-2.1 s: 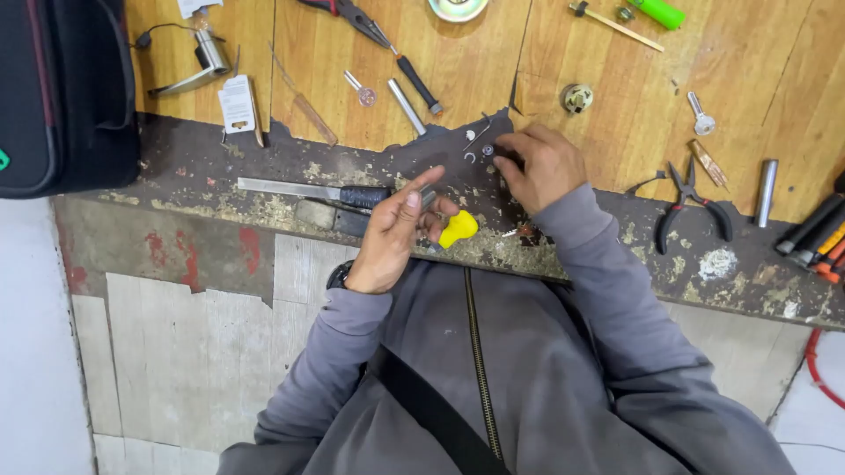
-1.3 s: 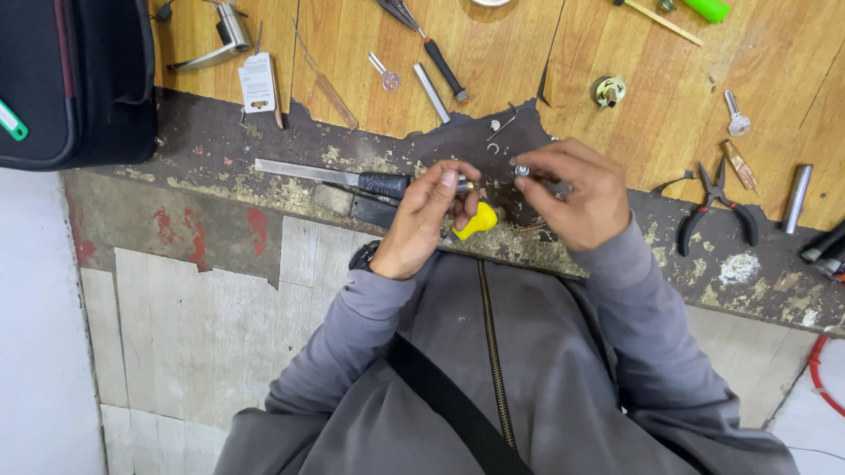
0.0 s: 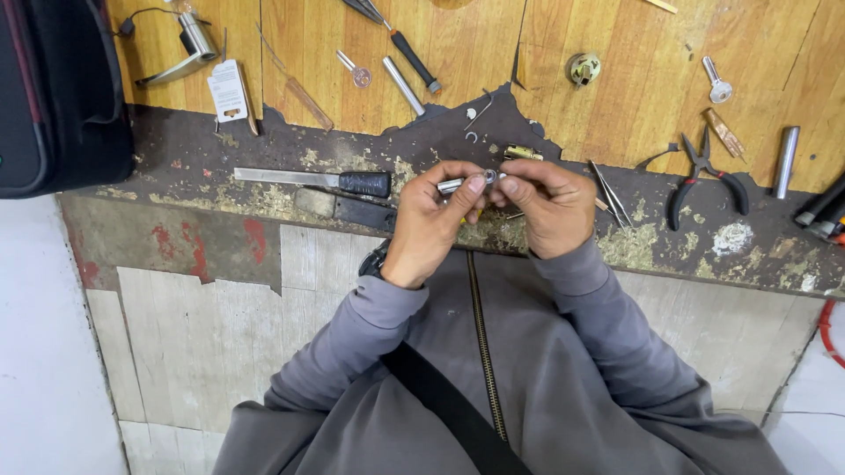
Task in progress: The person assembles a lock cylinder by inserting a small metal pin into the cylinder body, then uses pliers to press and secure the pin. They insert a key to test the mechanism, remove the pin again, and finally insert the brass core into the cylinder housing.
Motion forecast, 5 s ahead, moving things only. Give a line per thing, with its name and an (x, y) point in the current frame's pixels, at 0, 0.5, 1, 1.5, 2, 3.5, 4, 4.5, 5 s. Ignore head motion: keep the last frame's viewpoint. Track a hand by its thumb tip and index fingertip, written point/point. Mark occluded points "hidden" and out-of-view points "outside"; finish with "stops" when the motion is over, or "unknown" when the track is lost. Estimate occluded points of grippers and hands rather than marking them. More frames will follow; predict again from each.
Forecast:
silver lock cylinder body: (453, 186) (456, 187) (461, 188) (462, 188) (467, 181) (494, 190) (491, 191) (499, 192) (502, 204)
small metal pin: (492, 175) (494, 178) (499, 179) (501, 179) (501, 181) (511, 174) (506, 179) (512, 190) (509, 205)
left hand: (482, 178)/(489, 174) (484, 179)/(492, 174) (489, 183)/(495, 176) (491, 184)/(497, 176) (461, 179)/(495, 168) (478, 186)/(498, 165) (477, 181)/(504, 169) (481, 175)/(516, 174) (492, 182)/(533, 187)
right hand: (503, 181)/(506, 165) (490, 184)/(497, 171) (499, 186)/(507, 173) (505, 186)/(510, 176) (508, 185)/(509, 172) (510, 179)/(520, 170) (506, 185)/(515, 175) (511, 200)/(520, 189) (531, 199)/(518, 198)

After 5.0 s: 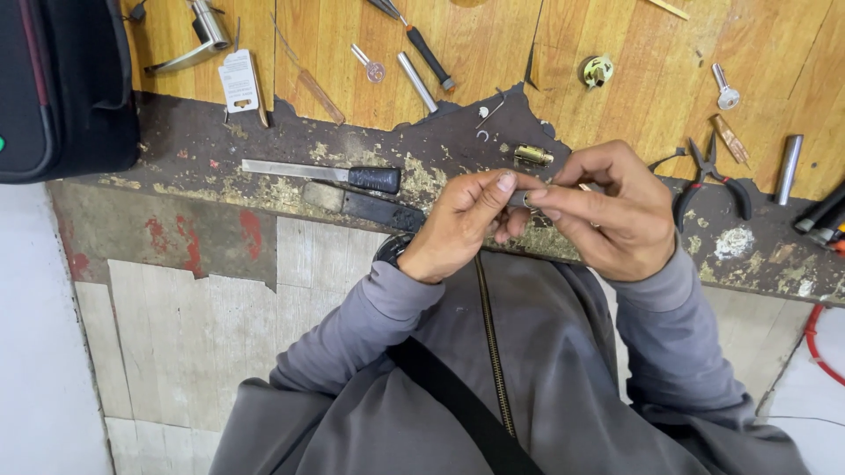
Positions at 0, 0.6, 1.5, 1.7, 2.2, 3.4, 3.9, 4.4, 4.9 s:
silver lock cylinder body: (519, 199) (529, 204) (536, 201) (529, 197) (531, 190) (528, 220) (531, 222) (519, 206) (519, 200)
small metal pin: (528, 199) (538, 206) (552, 203) (543, 202) (540, 198) (536, 233) (540, 234) (523, 214) (523, 205)
left hand: (508, 177)/(548, 183) (515, 181)/(551, 191) (523, 175)/(552, 190) (516, 165)/(546, 185) (503, 150)/(549, 185) (509, 174)/(540, 215) (512, 192)/(551, 211) (504, 157)/(539, 201) (499, 149)/(537, 200)
right hand: (549, 194)/(538, 193) (557, 207)/(552, 205) (554, 204)/(551, 191) (545, 204)/(542, 192) (537, 203)/(538, 188) (536, 240)/(545, 225) (536, 238)/(549, 226) (516, 217)/(530, 201) (516, 213)/(534, 184)

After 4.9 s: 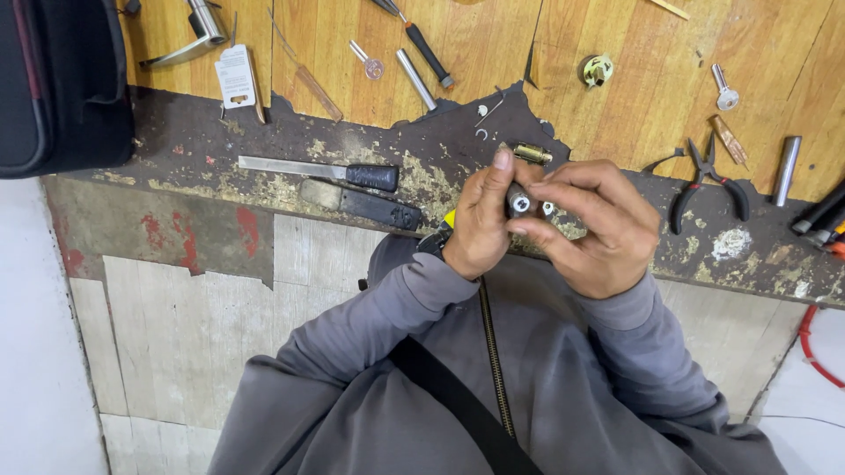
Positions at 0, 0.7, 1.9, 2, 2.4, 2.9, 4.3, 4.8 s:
silver lock cylinder body: (518, 199) (463, 170) (368, 193) (382, 191) (462, 185) (419, 201) (355, 167) (409, 208)
small metal pin: (522, 205) (466, 165) (364, 190) (381, 190) (465, 180) (421, 198) (357, 159) (415, 212)
red-handled long-nose pliers: (387, 5) (387, 5) (387, 5) (387, 5) (387, 5) (387, 5) (533, 301) (544, 290)
left hand: (499, 148)/(536, 200) (445, 127)/(475, 172) (338, 150)/(381, 192) (358, 143)/(396, 190) (446, 140)/(472, 186) (416, 156)/(428, 207) (311, 124)/(368, 155) (382, 166)/(435, 204)
right hand: (515, 212)/(533, 184) (606, 214)/(611, 208) (525, 168)/(520, 146) (642, 158)/(644, 147) (731, 195)/(698, 162) (727, 187)/(697, 152) (555, 330)/(544, 299) (530, 357)/(556, 329)

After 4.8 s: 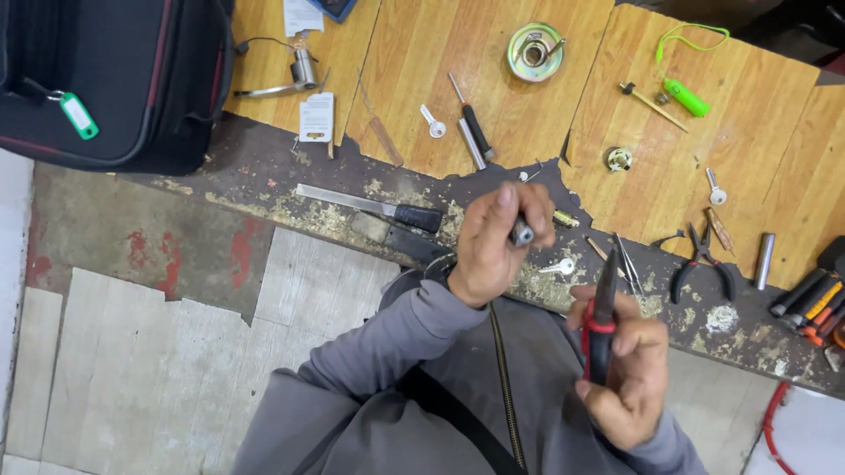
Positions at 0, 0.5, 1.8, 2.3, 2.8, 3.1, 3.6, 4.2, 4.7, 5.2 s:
silver lock cylinder body: (520, 232) (559, 264) (544, 226) (539, 220) (541, 218) (540, 218) (530, 215) (532, 222) (534, 232) (535, 236)
small metal pin: (526, 236) (563, 269) (547, 222) (542, 215) (544, 213) (546, 213) (536, 211) (536, 222) (537, 230) (541, 240)
red-handled long-nose pliers: (601, 323) (634, 288) (631, 295) (612, 279) (598, 250) (591, 257) (578, 261) (615, 251) (582, 240) (627, 254)
left hand: (506, 196)/(541, 232) (546, 248)/(573, 261) (530, 201)/(555, 218) (525, 195)/(553, 209) (526, 198)/(557, 196) (515, 191)/(560, 199) (513, 185)/(538, 201) (522, 194)/(540, 218) (526, 202)/(541, 225) (517, 204)/(546, 229)
right hand: (587, 383)/(621, 353) (578, 288)/(632, 261) (607, 307)/(658, 260) (581, 290)/(622, 238) (583, 286)/(586, 222) (577, 281)/(587, 216) (560, 273)/(583, 226) (582, 266)/(614, 215) (569, 252)/(578, 200) (619, 280)/(634, 211)

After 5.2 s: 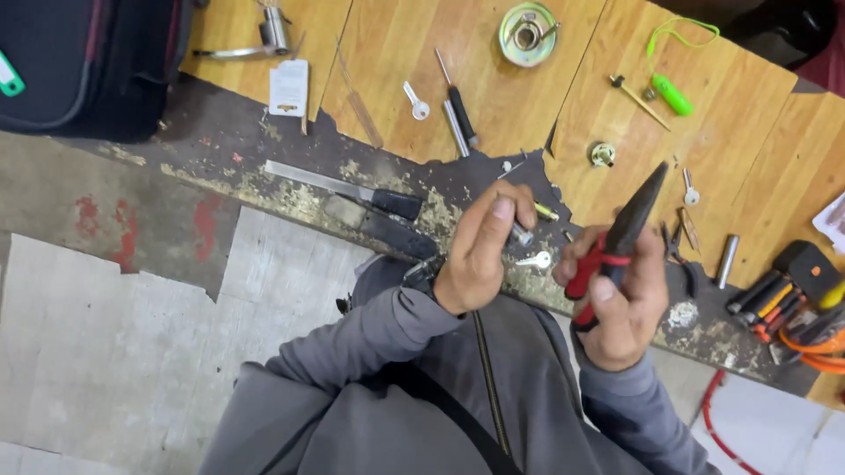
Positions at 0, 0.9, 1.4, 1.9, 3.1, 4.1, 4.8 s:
silver lock cylinder body: (520, 235) (553, 246) (568, 254) (484, 219) (391, 254) stops
small metal pin: (526, 239) (571, 246) (575, 238) (481, 219) (391, 253) stops
red-handled long-nose pliers: (610, 256) (589, 237) (592, 219) (546, 221) (424, 265) (404, 262) (409, 269)
left hand: (504, 200)/(531, 227) (543, 238)/(575, 224) (575, 273)/(577, 219) (490, 225)/(482, 210) (401, 248)/(385, 252) stops
right hand: (601, 283)/(620, 213) (579, 255)/(588, 198) (591, 236)/(581, 183) (527, 263)/(549, 209) (429, 288)/(425, 247) (409, 283)/(407, 255) (407, 284)/(400, 257)

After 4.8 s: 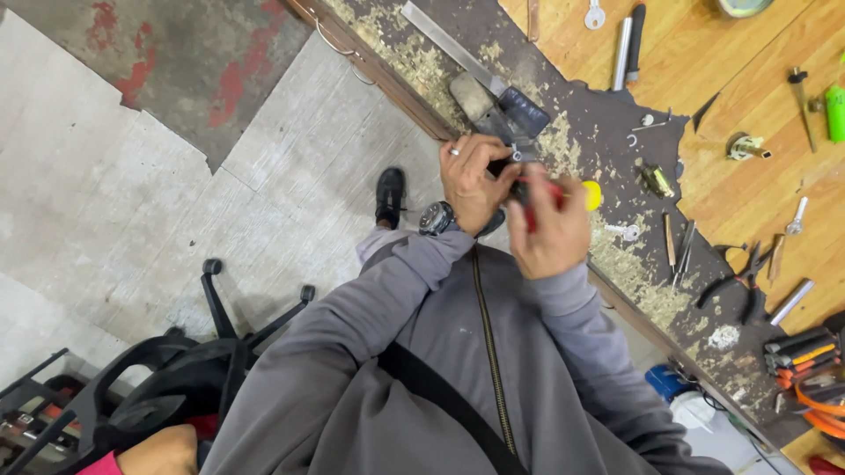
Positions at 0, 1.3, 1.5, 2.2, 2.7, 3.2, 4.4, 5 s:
silver lock cylinder body: (515, 157) (516, 149) (542, 150) (611, 206) (649, 237) (620, 241) (529, 154) (525, 153)
small metal pin: (518, 156) (517, 149) (545, 146) (613, 180) (655, 236) (649, 235) (530, 153) (527, 152)
red-handled long-nose pliers: (531, 185) (578, 184) (584, 181) (580, 181) (576, 183) (574, 184) (561, 183) (538, 175)
left hand: (527, 161)/(508, 157) (530, 158)/(515, 143) (562, 175)/(550, 133) (607, 209)/(641, 167) (639, 244)/(670, 203) (631, 238)/(650, 219) (531, 158)/(528, 144) (526, 158)/(524, 148)
right hand: (517, 201)/(530, 167) (560, 213)/(593, 169) (571, 204)/(600, 169) (563, 204)/(596, 171) (559, 207)/(591, 171) (558, 207)/(590, 172) (545, 208)/(576, 170) (523, 200)/(551, 165)

